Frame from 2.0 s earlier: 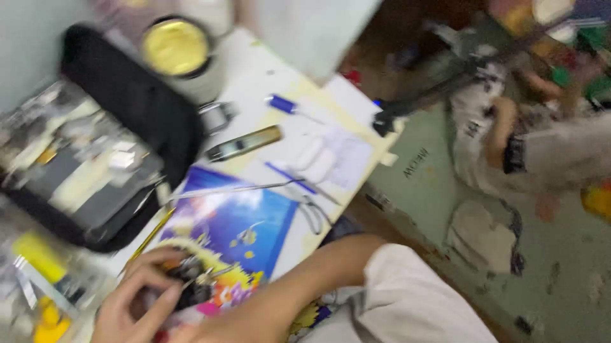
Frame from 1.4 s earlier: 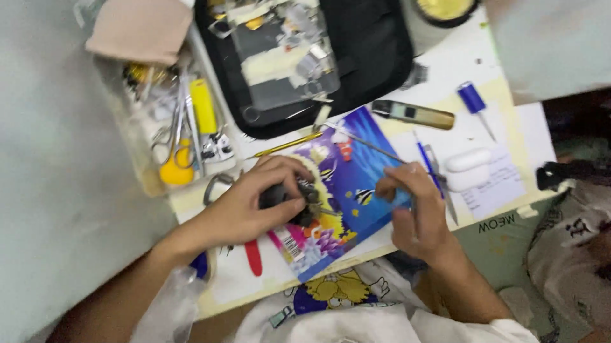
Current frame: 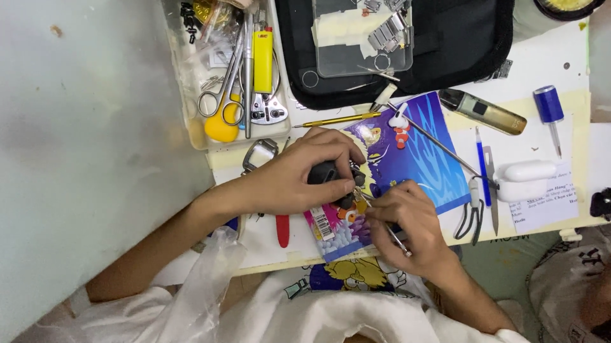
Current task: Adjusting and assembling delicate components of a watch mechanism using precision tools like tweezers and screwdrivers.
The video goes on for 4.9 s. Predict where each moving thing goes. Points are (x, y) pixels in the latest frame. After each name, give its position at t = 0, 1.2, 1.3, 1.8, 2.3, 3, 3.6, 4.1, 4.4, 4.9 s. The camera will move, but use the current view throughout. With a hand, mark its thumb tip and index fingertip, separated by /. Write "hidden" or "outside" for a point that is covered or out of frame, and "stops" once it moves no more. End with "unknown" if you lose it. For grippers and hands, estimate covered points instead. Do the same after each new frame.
black watch holder with watch: (336, 180) (336, 181) (335, 183) (340, 186) (334, 175) (355, 175) (356, 172) (341, 172) stops
thin silver precision screwdriver: (390, 232) (391, 227) (396, 229) (423, 240) (430, 240) (440, 242) (406, 223) (394, 217) (387, 213) (399, 217)
left hand: (351, 185)/(342, 187) (352, 185)/(340, 183) (351, 187)/(337, 189) (337, 181)/(326, 190) (330, 167)/(320, 174) (362, 181)/(350, 182) (370, 176)/(364, 178) (356, 175)/(351, 174) (353, 174)/(346, 174) (352, 175)/(346, 176)
right hand: (372, 216)/(373, 220) (370, 215)/(367, 212) (373, 217)/(367, 217) (390, 223)/(382, 223) (398, 222)/(388, 220) (404, 226)/(391, 217) (387, 210)/(387, 216) (378, 207)/(378, 210) (373, 203)/(373, 208) (382, 209)/(380, 212)

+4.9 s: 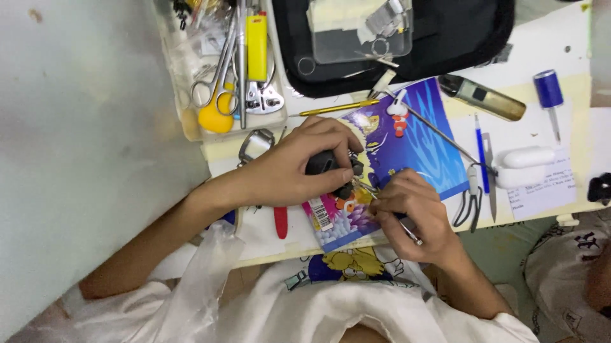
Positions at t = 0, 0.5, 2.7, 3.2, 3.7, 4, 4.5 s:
black watch holder with watch: (333, 171) (333, 172) (340, 184) (338, 182) (337, 176) (336, 176) (331, 175)
thin silver precision screwdriver: (397, 218) hidden (396, 196) (396, 196) (396, 196) (389, 187) (381, 175)
right hand: (379, 209)/(377, 212) (398, 162)/(403, 141) unknown

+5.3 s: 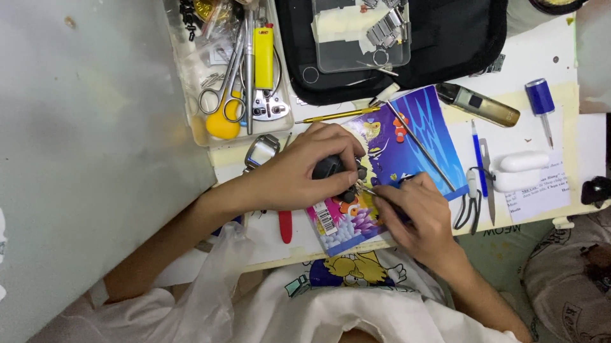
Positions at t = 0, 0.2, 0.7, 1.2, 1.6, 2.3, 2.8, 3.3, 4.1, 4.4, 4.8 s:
black watch holder with watch: (338, 175) (339, 175) (339, 177) (340, 178) (336, 188) (338, 193) (338, 196) (337, 195) (337, 196) (336, 194) (335, 189)
thin silver precision screwdriver: (382, 198) (382, 198) (392, 191) (379, 201) stops
small metal-handled watch hammer: (421, 145) (421, 145) (421, 145) (421, 145) (413, 145) (418, 218) (410, 201) (416, 209) (416, 210) (413, 200) (407, 195)
left hand: (354, 179)/(352, 175) (354, 179)/(352, 176) (356, 181)/(352, 177) (356, 178)/(347, 177) (353, 187)/(347, 182) (354, 192)/(346, 187) (352, 197)/(346, 188) (357, 202)/(354, 190) stops
right hand: (375, 199)/(372, 190) (376, 196)/(373, 190) (390, 189)/(386, 184) (490, 156)/(496, 149) (425, 168)/(431, 165) (449, 201)/(435, 211) (436, 191)/(422, 191) (437, 198)/(428, 198) (434, 191)/(425, 195) (434, 185)/(427, 190) (427, 183)/(427, 185)

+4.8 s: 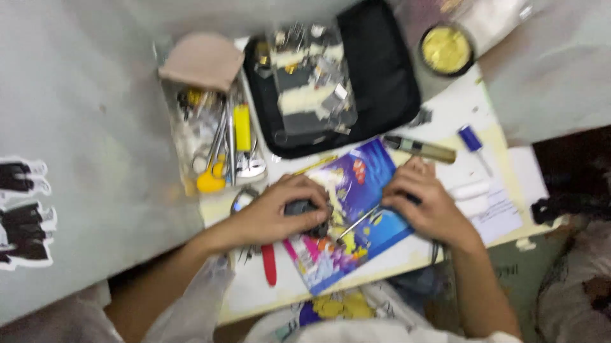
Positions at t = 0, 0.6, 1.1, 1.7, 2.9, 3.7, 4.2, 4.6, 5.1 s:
small metal-handled watch hammer: (368, 215) (372, 207) (378, 214) (373, 209) (375, 211) (378, 209) (388, 217) (388, 215) (377, 213)
left hand: (326, 221)/(326, 215) (324, 209)/(326, 208) (324, 219)/(326, 214) (324, 218)/(324, 213) (327, 221)/(331, 214) (318, 237)/(346, 210) (320, 241)/(349, 211) stops
right hand: (382, 203)/(384, 206) (386, 194)/(385, 194) (389, 196)/(391, 202) (389, 195)/(391, 201) (394, 198)/(392, 202) (400, 197)/(396, 201) (397, 199)/(396, 204) (395, 199)/(394, 203) (456, 206)/(427, 184)

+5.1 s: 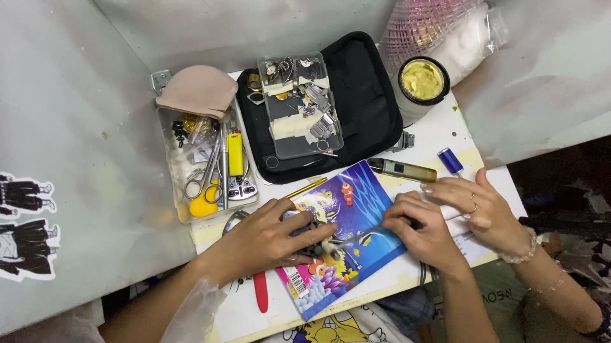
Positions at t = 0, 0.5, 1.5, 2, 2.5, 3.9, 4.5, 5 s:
right hand: (439, 223)/(413, 204) (381, 220)/(383, 225) (383, 216)/(387, 223) (385, 214)/(387, 223) (386, 214)/(387, 223) (388, 213)/(389, 214) (388, 208)/(390, 208) (393, 204)/(392, 205)

